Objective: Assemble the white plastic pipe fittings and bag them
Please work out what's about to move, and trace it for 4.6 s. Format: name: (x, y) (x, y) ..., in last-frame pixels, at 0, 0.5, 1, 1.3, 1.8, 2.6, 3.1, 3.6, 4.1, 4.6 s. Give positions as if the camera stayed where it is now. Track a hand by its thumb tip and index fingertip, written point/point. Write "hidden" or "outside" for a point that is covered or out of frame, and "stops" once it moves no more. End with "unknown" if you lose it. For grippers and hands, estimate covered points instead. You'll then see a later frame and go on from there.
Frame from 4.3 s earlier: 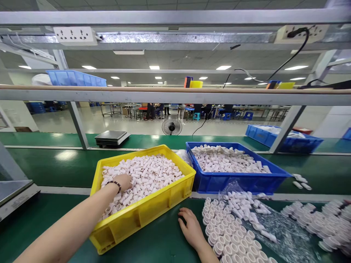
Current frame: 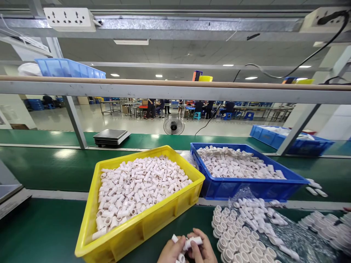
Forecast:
handful of white pipe fittings: (180, 251) (180, 251) (176, 251) (174, 252) (182, 258) (179, 251) (178, 248) (178, 249) (175, 251) (175, 244)

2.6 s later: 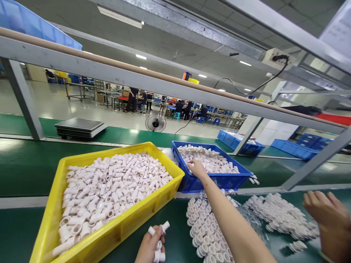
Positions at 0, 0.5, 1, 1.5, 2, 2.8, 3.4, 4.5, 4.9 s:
handful of white pipe fittings: (159, 243) (158, 240) (157, 241) (155, 243) (155, 237) (160, 255) (160, 256) (155, 253) (156, 256)
white plastic pipe connector: hidden hidden hidden hidden (182, 178) (184, 231) (173, 225) (186, 228) (179, 224)
left hand: (161, 223)/(163, 235) (159, 221)/(161, 232) (158, 221)/(160, 233) (157, 221)/(160, 233) (156, 218)/(160, 228) (165, 231)/(165, 244) (164, 231)/(164, 242) (158, 225)/(161, 230) (161, 228)/(162, 235)

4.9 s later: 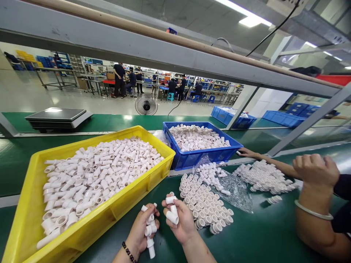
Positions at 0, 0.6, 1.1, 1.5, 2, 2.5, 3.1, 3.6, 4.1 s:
handful of white pipe fittings: (150, 228) (154, 244) (153, 239) (153, 233) (153, 233) (150, 230) stops
white plastic pipe connector: (172, 217) (163, 215) (170, 209) (171, 207) (164, 207) (169, 204) (173, 204) stops
white plastic pipe connector: hidden hidden hidden hidden hidden hidden (192, 201) (180, 199) (168, 208)
left hand: (154, 204)/(155, 210) (170, 228)/(168, 231) (160, 211)/(163, 221) (155, 205)/(161, 220) (154, 205)/(161, 219) (154, 204)/(159, 210) (154, 205)/(155, 204) (152, 205)/(155, 201) (153, 206)/(158, 208)
right hand: (174, 197)/(169, 197) (161, 221)/(156, 210) (167, 212)/(162, 204) (170, 205)/(165, 197) (168, 208)/(162, 201) (173, 204)/(170, 202) (183, 193)/(183, 192) (181, 201)/(181, 190) (168, 208)/(167, 197)

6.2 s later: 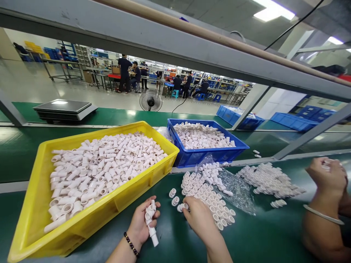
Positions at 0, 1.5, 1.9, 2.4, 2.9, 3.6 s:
handful of white pipe fittings: (151, 220) (154, 226) (155, 227) (153, 228) (152, 222) (152, 223)
white plastic pipe connector: hidden (176, 196) (170, 201) (164, 208) (180, 208) (188, 220)
left hand: (152, 200)/(155, 198) (159, 204)/(160, 209) (159, 204)/(159, 209) (158, 204)/(156, 211) (152, 198)/(157, 199) (156, 203)/(158, 202)
right hand: (186, 207)/(182, 205) (178, 197)/(175, 190) (172, 201)/(172, 204) (168, 208)/(167, 214) (185, 208)/(181, 206) (195, 198)/(194, 196)

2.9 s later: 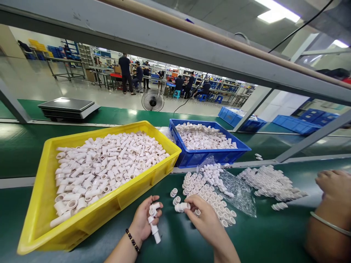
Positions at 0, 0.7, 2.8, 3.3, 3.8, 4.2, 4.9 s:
handful of white pipe fittings: (154, 220) (154, 221) hidden hidden hidden (155, 220) (155, 228)
white plastic pipe connector: (182, 207) (189, 219) stops
white plastic pipe connector: hidden hidden hidden hidden hidden (179, 154) (164, 205)
right hand: (187, 207)/(183, 205) (197, 198)/(196, 196) (185, 147)/(187, 146) (183, 149)/(184, 148) (187, 143)/(189, 141) (183, 156)/(181, 151) (168, 205)/(166, 203)

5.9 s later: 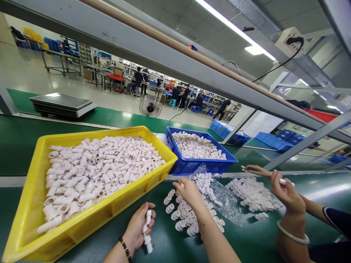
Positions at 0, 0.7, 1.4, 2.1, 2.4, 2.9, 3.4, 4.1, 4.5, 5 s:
handful of white pipe fittings: (147, 231) (148, 234) (148, 238) (147, 230) (148, 230) (148, 229) (151, 216) (154, 213) (150, 227) (148, 223)
white plastic pipe connector: (181, 186) (173, 205) (162, 209) (181, 196) (182, 201) (177, 201) (176, 200) hidden hidden hidden
left hand: (150, 203)/(154, 206) (154, 205)/(156, 211) (155, 207)/(154, 214) (147, 202)/(152, 204) (147, 203)/(150, 203) (146, 203)/(149, 202) (148, 203)/(150, 202) (153, 206)/(155, 214) (157, 209)/(160, 212) (154, 206)/(157, 208)
right hand: (176, 183)/(177, 187) (173, 196)/(170, 196) (165, 209)/(165, 207) (184, 197)/(181, 192) (182, 198)/(180, 197) (179, 199)/(177, 199) (158, 221)/(156, 219) (166, 209)/(163, 208) (162, 212)/(160, 208) (168, 213)/(168, 198)

